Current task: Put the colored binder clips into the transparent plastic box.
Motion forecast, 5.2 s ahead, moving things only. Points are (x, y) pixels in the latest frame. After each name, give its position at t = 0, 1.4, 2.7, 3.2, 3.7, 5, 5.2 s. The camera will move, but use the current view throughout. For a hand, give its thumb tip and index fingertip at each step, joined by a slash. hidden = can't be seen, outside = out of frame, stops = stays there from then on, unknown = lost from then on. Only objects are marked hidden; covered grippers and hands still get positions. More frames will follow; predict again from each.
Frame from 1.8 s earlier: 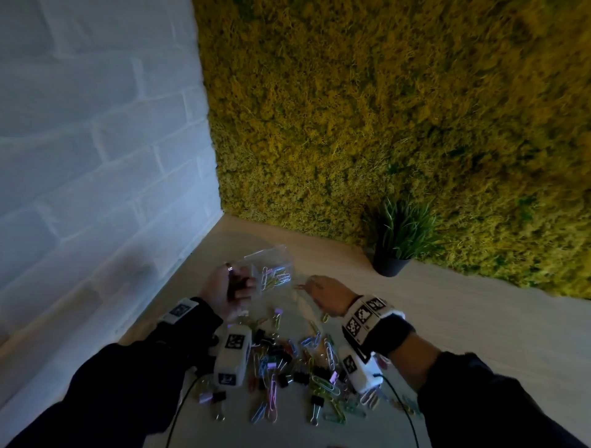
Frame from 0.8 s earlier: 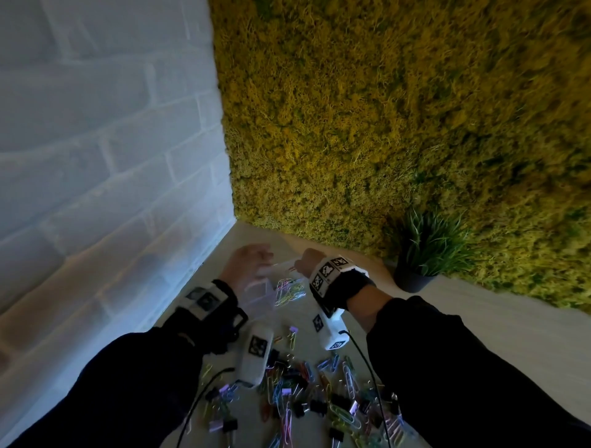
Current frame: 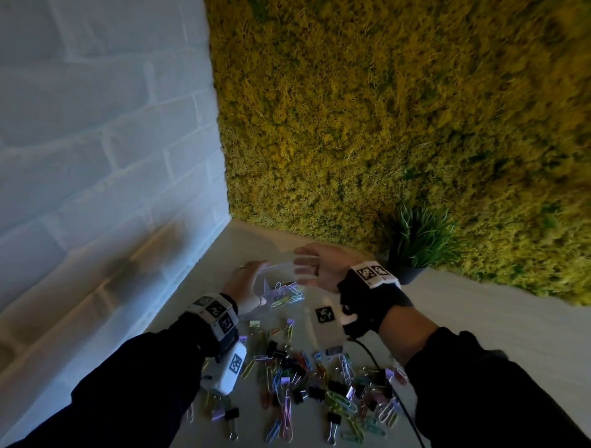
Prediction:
left hand: (265, 299)/(268, 260) (270, 335)/(264, 326) (253, 380)/(246, 358) (249, 365)/(246, 348) (232, 331)/(229, 344) (250, 336)/(251, 350) (262, 318)/(250, 327)
right hand: (304, 251)/(295, 258) (321, 385)/(321, 367) (345, 323)/(351, 348) (334, 359)/(342, 342) (334, 332)/(328, 345) (317, 366)/(322, 365) (325, 334)/(336, 337)

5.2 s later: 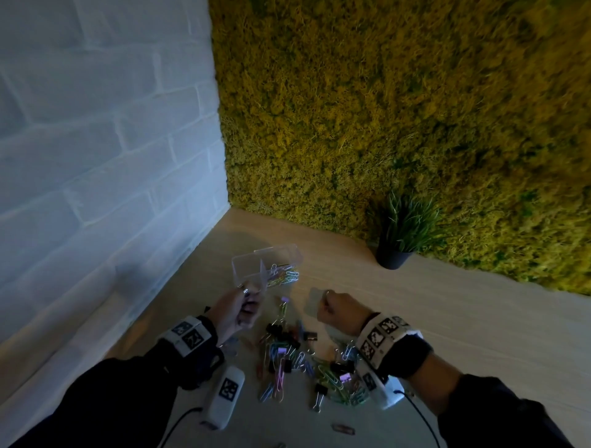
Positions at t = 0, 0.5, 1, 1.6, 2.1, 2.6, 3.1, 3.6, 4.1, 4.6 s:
bunch of colored paper clips: hidden hidden hidden hidden (278, 379) (278, 379) (272, 361) (298, 324) (317, 317) (310, 317)
left hand: (258, 292)/(247, 298) (274, 252)/(277, 245) (253, 242)/(259, 234) (252, 278)/(261, 244) (198, 363)/(197, 332) (206, 377)/(220, 346) (205, 374)/(215, 352) (188, 322)/(189, 321) (210, 336)/(214, 320) (209, 328)/(210, 335)
right hand: (316, 309)/(326, 311) (301, 252)/(308, 259) (282, 251)/(291, 260) (285, 252)/(284, 252) (351, 324)/(368, 313) (316, 350)/(311, 330) (274, 365)/(268, 349) (289, 325)/(291, 328) (311, 304)/(312, 311) (315, 302)/(312, 314)

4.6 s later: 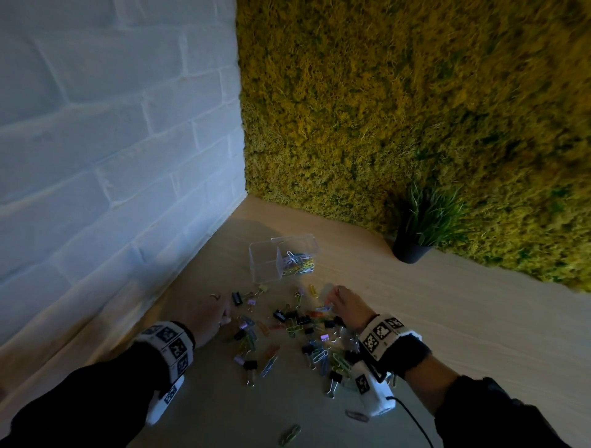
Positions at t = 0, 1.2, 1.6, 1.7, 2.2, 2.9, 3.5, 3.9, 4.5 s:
transparent plastic box: (283, 258) (283, 258) (283, 258) (283, 258) (283, 258) (306, 252) (345, 228) (346, 249) (337, 257)
bunch of colored paper clips: (326, 306) hidden hidden hidden (301, 231) hidden hidden hidden hidden
left hand: (227, 311)/(228, 318) (231, 307)/(240, 311) (232, 312)/(239, 312) unknown
right hand: (331, 291)/(329, 303) (313, 284)/(318, 280) (303, 238)/(294, 232) (303, 243)/(294, 237) (297, 236)/(290, 231) (305, 264)/(307, 240) (350, 238)/(370, 231) (355, 260)/(371, 249) (388, 330)/(397, 319)

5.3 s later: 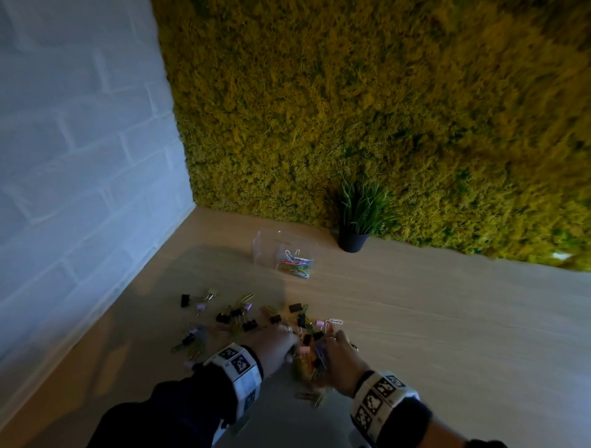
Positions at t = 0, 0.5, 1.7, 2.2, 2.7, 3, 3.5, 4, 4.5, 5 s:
left hand: (289, 352)/(295, 346) (265, 329)/(278, 316) (315, 408)/(306, 383) unknown
right hand: (305, 380)/(316, 346) (312, 347)/(311, 344) (330, 328)/(324, 343) (326, 365)/(327, 355) (305, 242)/(309, 245) (296, 231)/(298, 238) (300, 263)/(304, 230) (303, 257)/(303, 235) (284, 260)/(280, 254) (296, 263)/(289, 258)

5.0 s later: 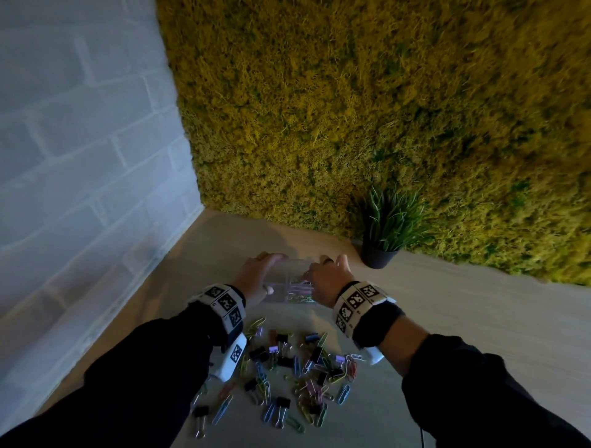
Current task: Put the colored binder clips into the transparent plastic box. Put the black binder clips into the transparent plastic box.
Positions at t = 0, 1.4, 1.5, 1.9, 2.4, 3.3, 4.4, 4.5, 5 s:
left hand: (271, 288)/(285, 255) (300, 364)/(312, 354) (295, 360)/(308, 352) (298, 339)/(309, 349) (302, 357)/(306, 364) (298, 357)/(297, 353) (275, 375)/(273, 385) (275, 404)/(270, 385) (265, 402)/(269, 375)
right hand: (313, 286)/(305, 277) (342, 380)/(335, 368) (342, 381)/(334, 369) (353, 363)/(340, 359) (354, 358)/(347, 354) (341, 344)/(350, 348) (347, 347)/(352, 359) (334, 352)/(344, 367) (295, 410)/(299, 390)

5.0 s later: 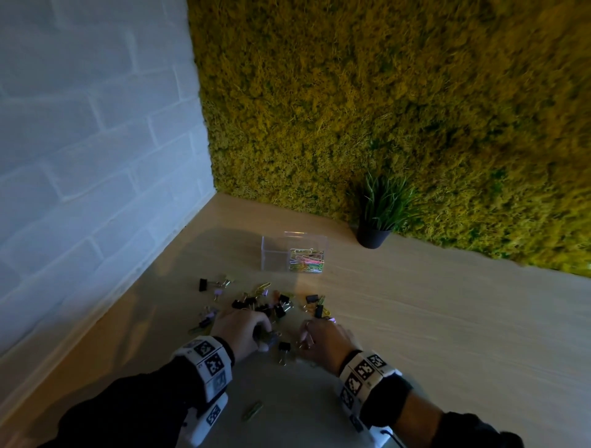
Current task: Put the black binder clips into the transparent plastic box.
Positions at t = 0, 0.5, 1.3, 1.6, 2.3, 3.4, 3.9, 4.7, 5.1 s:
left hand: (269, 347)/(273, 326) (271, 337)/(270, 323) (269, 284)/(266, 293) (260, 261)/(257, 273) (291, 242)/(276, 254) (301, 218)/(308, 238) unknown
right hand: (295, 354)/(299, 340) (302, 353)/(304, 348) (308, 317)/(317, 324) (313, 299)/(311, 300) (300, 319)/(301, 320) (317, 230)/(312, 229) (321, 356)/(322, 337) (326, 357)/(318, 341) (325, 355)/(318, 350)

